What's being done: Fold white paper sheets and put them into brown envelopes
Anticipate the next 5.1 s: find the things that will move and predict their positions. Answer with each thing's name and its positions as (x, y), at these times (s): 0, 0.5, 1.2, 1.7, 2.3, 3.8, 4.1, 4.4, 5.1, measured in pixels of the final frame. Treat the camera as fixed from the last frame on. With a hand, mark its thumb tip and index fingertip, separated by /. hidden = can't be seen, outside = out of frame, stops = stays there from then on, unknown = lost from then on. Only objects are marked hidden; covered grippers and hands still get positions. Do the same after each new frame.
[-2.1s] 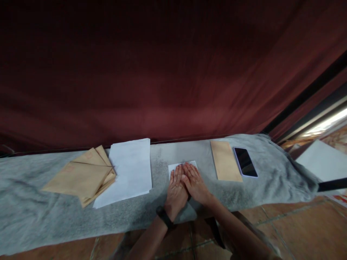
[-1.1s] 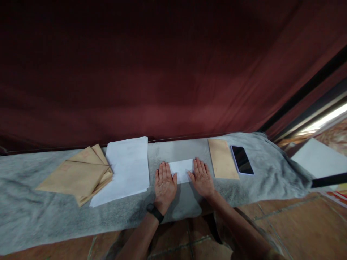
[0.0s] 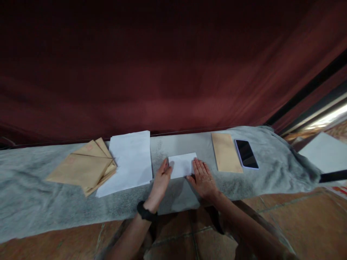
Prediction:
left hand: (171, 167)/(168, 160) (173, 168)/(167, 156) (175, 167)/(174, 173) (180, 172)/(181, 163) (191, 181)/(189, 166) (182, 173)/(181, 160) (182, 172)/(177, 161) (179, 173)/(174, 161) (185, 184)/(185, 168)
right hand: (188, 177)/(193, 162) (192, 174)/(192, 161) (198, 161)/(197, 155) (194, 163)/(194, 154) (186, 176)/(186, 162) (186, 172)/(185, 159) (188, 171)/(191, 158) (193, 170)/(197, 157) (187, 182)/(189, 166)

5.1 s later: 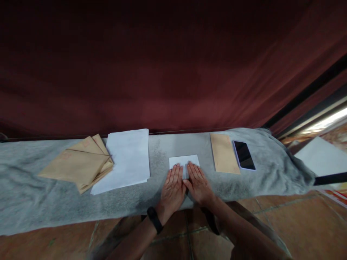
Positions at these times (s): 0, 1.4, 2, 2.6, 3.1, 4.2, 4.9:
left hand: (182, 183)/(183, 168) (180, 173)/(178, 160) (184, 174)/(175, 160) (180, 174)/(175, 160) (179, 173)/(175, 160) (184, 172)/(181, 160) (182, 174)/(181, 161)
right hand: (184, 181)/(186, 165) (185, 170)/(188, 158) (193, 169)/(196, 157) (188, 173)/(188, 160) (192, 172)/(193, 160) (196, 170)/(198, 158) (185, 172)/(185, 160)

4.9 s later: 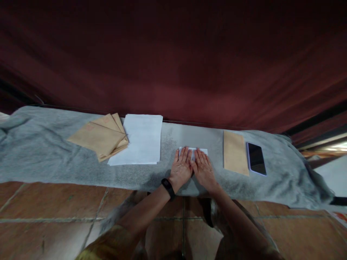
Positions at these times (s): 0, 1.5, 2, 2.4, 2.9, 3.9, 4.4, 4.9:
left hand: (190, 163)/(191, 152) (193, 163)/(193, 149) (190, 163)/(193, 151) (187, 159)/(185, 148) (182, 155)/(181, 145) (182, 153)/(184, 153) (181, 152)/(182, 151) unknown
right hand: (193, 163)/(195, 152) (195, 161)/(198, 148) (191, 158)/(191, 147) (193, 160)/(196, 149) (198, 160)/(204, 149) (198, 158)/(204, 149) (204, 155)/(208, 144) (204, 156)/(204, 147)

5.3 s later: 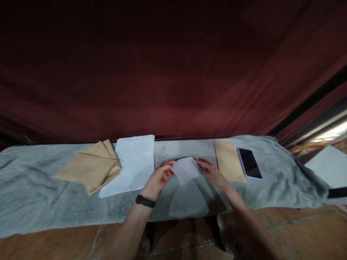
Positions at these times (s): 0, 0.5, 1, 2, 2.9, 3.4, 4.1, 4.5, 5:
folded white paper sheet: (186, 170) (187, 164) (190, 163) (190, 171) (187, 171) stops
left hand: (173, 168)/(173, 163) (169, 167)/(169, 159) (177, 168)/(175, 171) (183, 174)/(184, 167) (182, 175)/(179, 163) (179, 175)/(173, 164) (184, 185)/(183, 170) (181, 183)/(177, 168) (187, 179)/(189, 165)
right hand: (203, 169)/(195, 161) (200, 175)/(191, 164) (201, 161)/(200, 158) (197, 165)/(195, 156) (189, 176)/(193, 164) (194, 175)/(200, 163) (189, 181)/(193, 167) (193, 181)/(200, 167) (186, 176)/(187, 165)

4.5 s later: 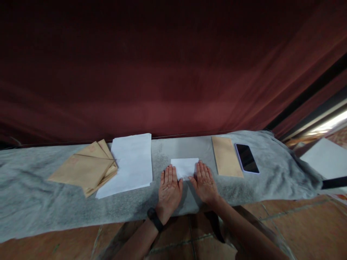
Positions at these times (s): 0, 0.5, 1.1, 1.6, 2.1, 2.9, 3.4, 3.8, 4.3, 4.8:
left hand: (179, 181)/(175, 166) (185, 176)/(186, 163) (182, 173)/(176, 161) (186, 174)/(176, 161) (181, 174)/(177, 161) (187, 177)/(184, 164) (191, 176)/(183, 163) (182, 173)/(178, 162) (179, 175)/(180, 162) (182, 173)/(178, 162)
right hand: (191, 178)/(197, 164) (184, 174)/(185, 163) (188, 173)/(193, 161) (193, 173)/(200, 160) (182, 179)/(184, 164) (194, 175)/(195, 163) (195, 176)/(195, 163) (194, 172)/(196, 160) (182, 175)/(184, 163) (189, 173)/(194, 161)

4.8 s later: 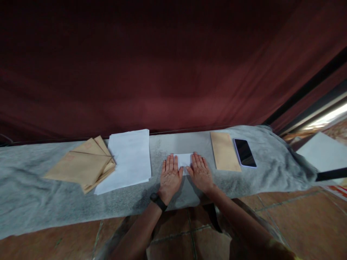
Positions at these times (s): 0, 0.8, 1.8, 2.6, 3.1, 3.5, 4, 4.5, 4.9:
folded white paper sheet: (184, 164) (184, 164) (183, 164) (194, 153) (183, 164) stops
left hand: (180, 169)/(177, 157) (176, 167)/(171, 156) (173, 163)/(171, 156) (177, 157)/(178, 154) unknown
right hand: (188, 168)/(192, 156) (194, 167)/(197, 155) (196, 166)/(197, 155) (195, 158)/(190, 152) (198, 161)/(197, 157) (198, 166)/(195, 159) (183, 170)/(181, 159) (186, 169)/(189, 157) (191, 170)/(193, 157)

